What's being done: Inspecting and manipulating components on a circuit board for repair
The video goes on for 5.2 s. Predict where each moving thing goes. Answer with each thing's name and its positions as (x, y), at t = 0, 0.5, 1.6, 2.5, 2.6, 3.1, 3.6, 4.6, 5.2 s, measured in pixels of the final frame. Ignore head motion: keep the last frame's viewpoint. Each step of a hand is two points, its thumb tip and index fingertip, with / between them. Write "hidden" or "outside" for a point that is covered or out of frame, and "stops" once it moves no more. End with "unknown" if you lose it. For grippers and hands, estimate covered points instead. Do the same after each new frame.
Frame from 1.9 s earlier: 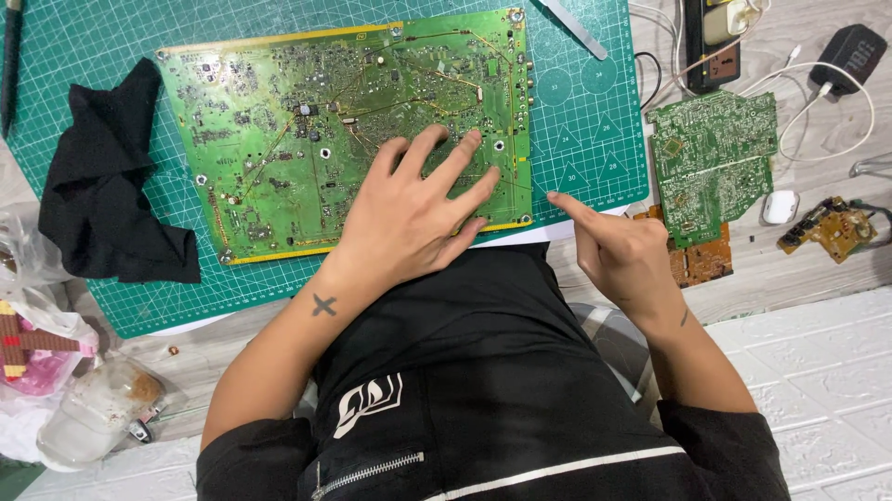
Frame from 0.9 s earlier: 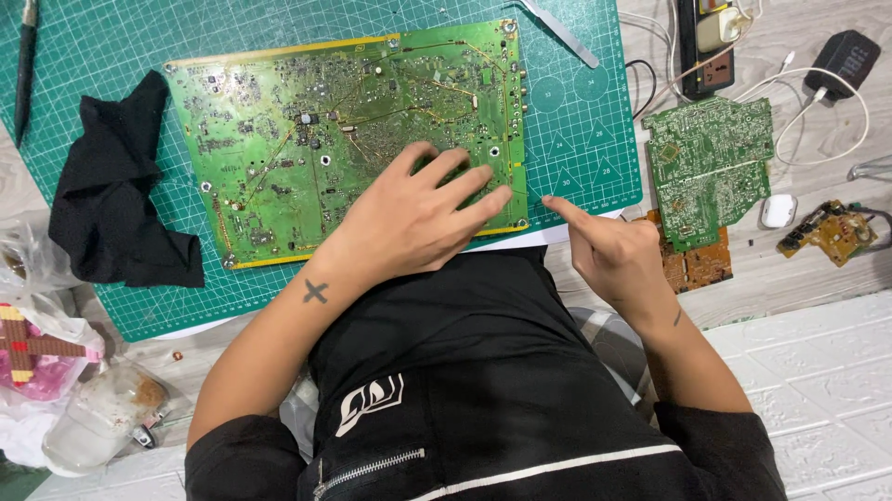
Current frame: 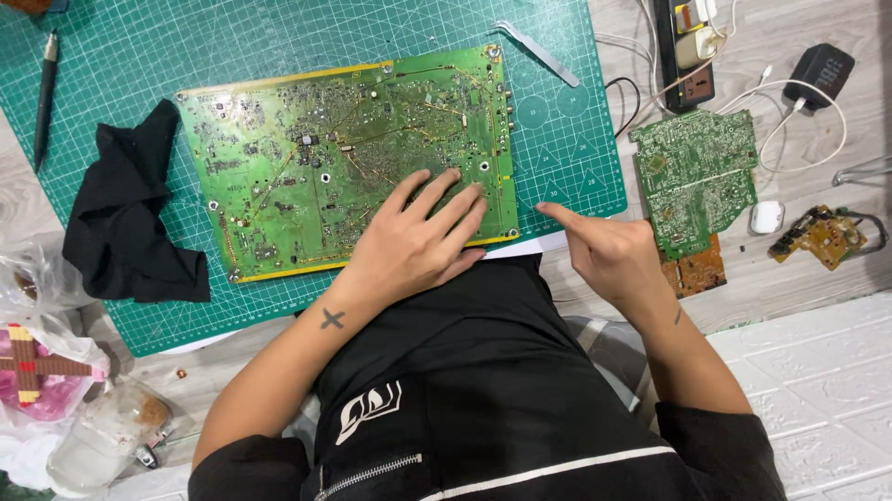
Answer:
left hand: (482, 242)/(489, 197) (478, 231)/(482, 199) (466, 224)/(477, 193) (465, 223)/(472, 192) (467, 224)/(471, 196) (484, 237)/(471, 188) (477, 225)/(467, 185) (434, 209)/(435, 152) (359, 186)/(324, 149)
right hand: (580, 209)/(540, 203) (584, 160)/(551, 166) (532, 87)/(525, 81) (511, 25)/(508, 15) (528, 30)/(529, 21) (579, 86)/(586, 82) (529, 152)/(519, 115) (521, 184)/(497, 185) (531, 180)/(505, 183)

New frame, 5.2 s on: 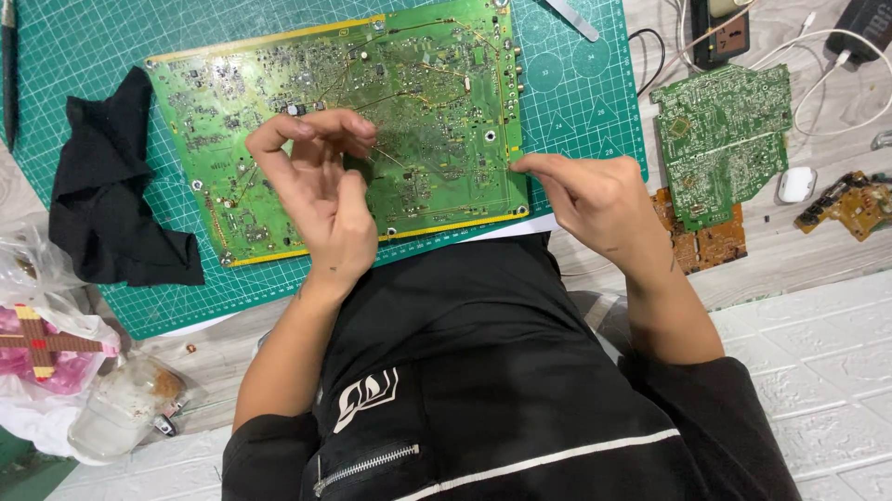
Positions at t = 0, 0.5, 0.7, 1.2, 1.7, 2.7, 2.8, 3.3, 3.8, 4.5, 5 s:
thin copper wire: (493, 168) (494, 167) (503, 166) (512, 163) (511, 165) (524, 169) (525, 167) (598, 138) (655, 134) (646, 141) (639, 144)
left hand: (353, 169)/(311, 128) (464, 177)/(489, 156) (474, 173)/(495, 155) (477, 164)/(488, 161) (493, 164)/(491, 154) (503, 168)/(501, 164) (503, 169)/(501, 164) (499, 164)/(515, 134) (497, 169)/(517, 140) (518, 180)/(533, 155) (544, 221)/(535, 163)
right hand: (543, 159)/(515, 162) (537, 160)/(515, 160) (540, 162)/(518, 162) (537, 161)/(528, 158) (539, 169)/(531, 166) (550, 179)/(535, 171) (555, 176)/(541, 170) (686, 141)/(684, 133) (814, 133)/(818, 130) (811, 125)/(815, 122) (788, 135)/(790, 128)

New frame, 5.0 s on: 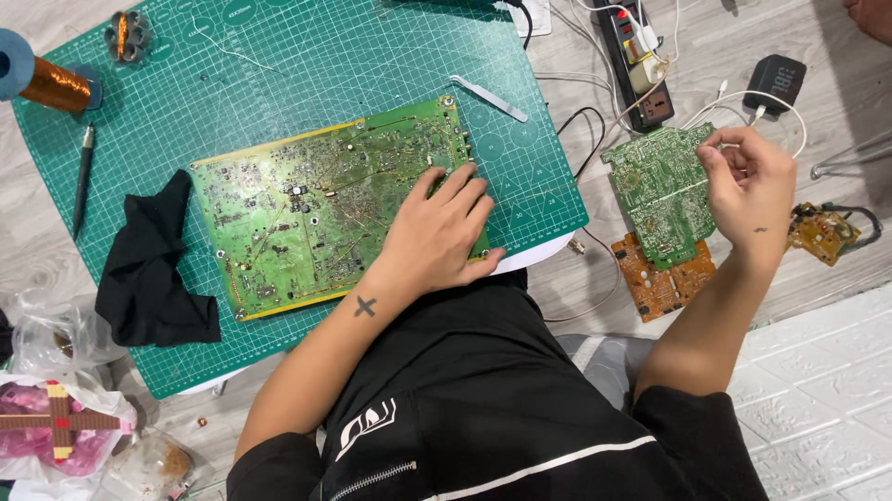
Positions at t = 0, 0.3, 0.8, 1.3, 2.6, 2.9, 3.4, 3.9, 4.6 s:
large green circuit board: (344, 206) (324, 206) (297, 205) stops
thin copper wire: (588, 180) (574, 181) (555, 181) (545, 169) (543, 173) (542, 169) (534, 169) (532, 170) (526, 173)
left hand: (502, 246)/(485, 200) (480, 236)/(469, 197) (490, 224)/(487, 164) (650, 153)/(637, 160) (660, 151)/(655, 149) (654, 150)/(650, 151) (651, 146)/(646, 153) (649, 144)/(645, 151) (645, 142)/(639, 148)
right hand: (707, 154)/(705, 149) (697, 153)/(694, 148) (681, 154)/(676, 150) (673, 156)/(670, 154) (658, 163)/(659, 161) (671, 150)/(676, 144) (656, 161)/(659, 155) (658, 173)/(660, 166) (668, 179)/(670, 169)

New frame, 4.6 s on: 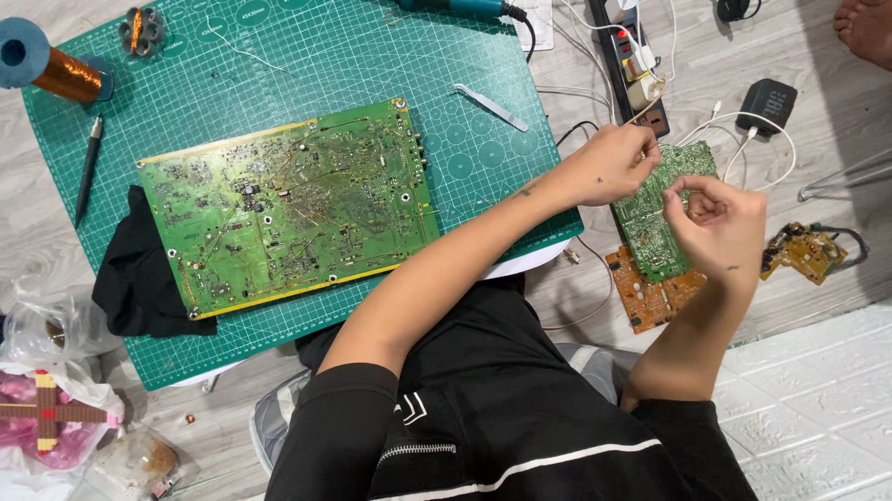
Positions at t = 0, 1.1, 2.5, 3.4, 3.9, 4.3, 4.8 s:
thin copper wire: (530, 186) (529, 186) (527, 192) (525, 194) (524, 194) (519, 196) (518, 200)
left hand: (649, 162)/(642, 167) (648, 172)/(645, 166) (655, 190)/(641, 187) (645, 189)/(657, 163) (644, 190)/(654, 168) (636, 190)/(647, 168) (626, 186)/(649, 154)
right hand: (670, 198)/(672, 189) (658, 179)/(670, 168) (666, 190)/(668, 178) (660, 192)/(664, 189) (666, 189)/(665, 181) (678, 189)/(676, 178) (679, 184)/(677, 174)

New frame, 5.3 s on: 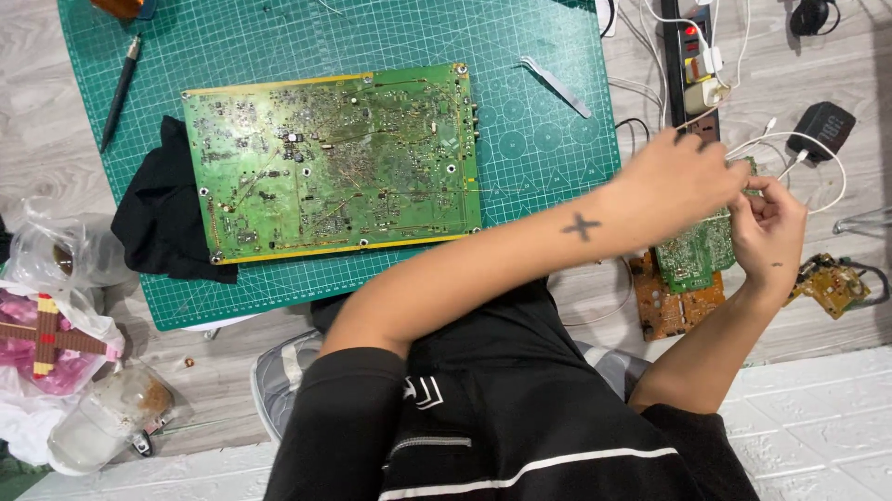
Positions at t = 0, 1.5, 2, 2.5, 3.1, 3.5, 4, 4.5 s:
thin copper wire: (571, 188) (627, 194) hidden hidden hidden hidden (592, 177) (592, 177)
left hand: (695, 187)/(715, 164) (481, 229)/(474, 184) (486, 224)/(476, 179) (475, 233)/(473, 183) (484, 233)/(477, 181) (489, 230)/(484, 180) (503, 226)/(499, 178) (516, 218)/(508, 174)
right hand: (735, 200)/(734, 188) (882, 214)/(873, 215) unknown

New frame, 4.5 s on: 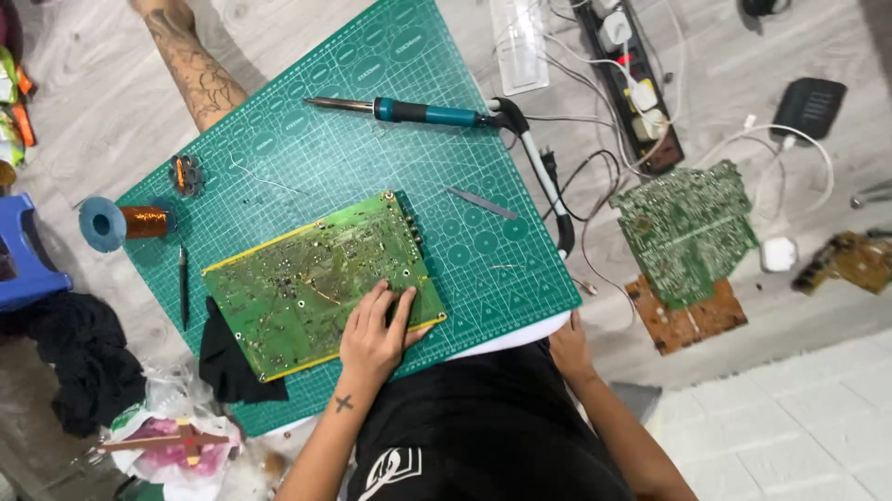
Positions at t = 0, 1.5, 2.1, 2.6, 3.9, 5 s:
left hand: (427, 318)/(412, 284) (408, 321)/(384, 289) (417, 316)/(386, 286) (420, 313)/(389, 284) (185, 380)/(208, 368) (338, 351)/(320, 326)
right hand: (542, 336)/(538, 315) (558, 379)/(547, 375) (417, 280)/(409, 274) (421, 260)/(405, 269) (440, 255)/(409, 252) (442, 251)/(412, 248)

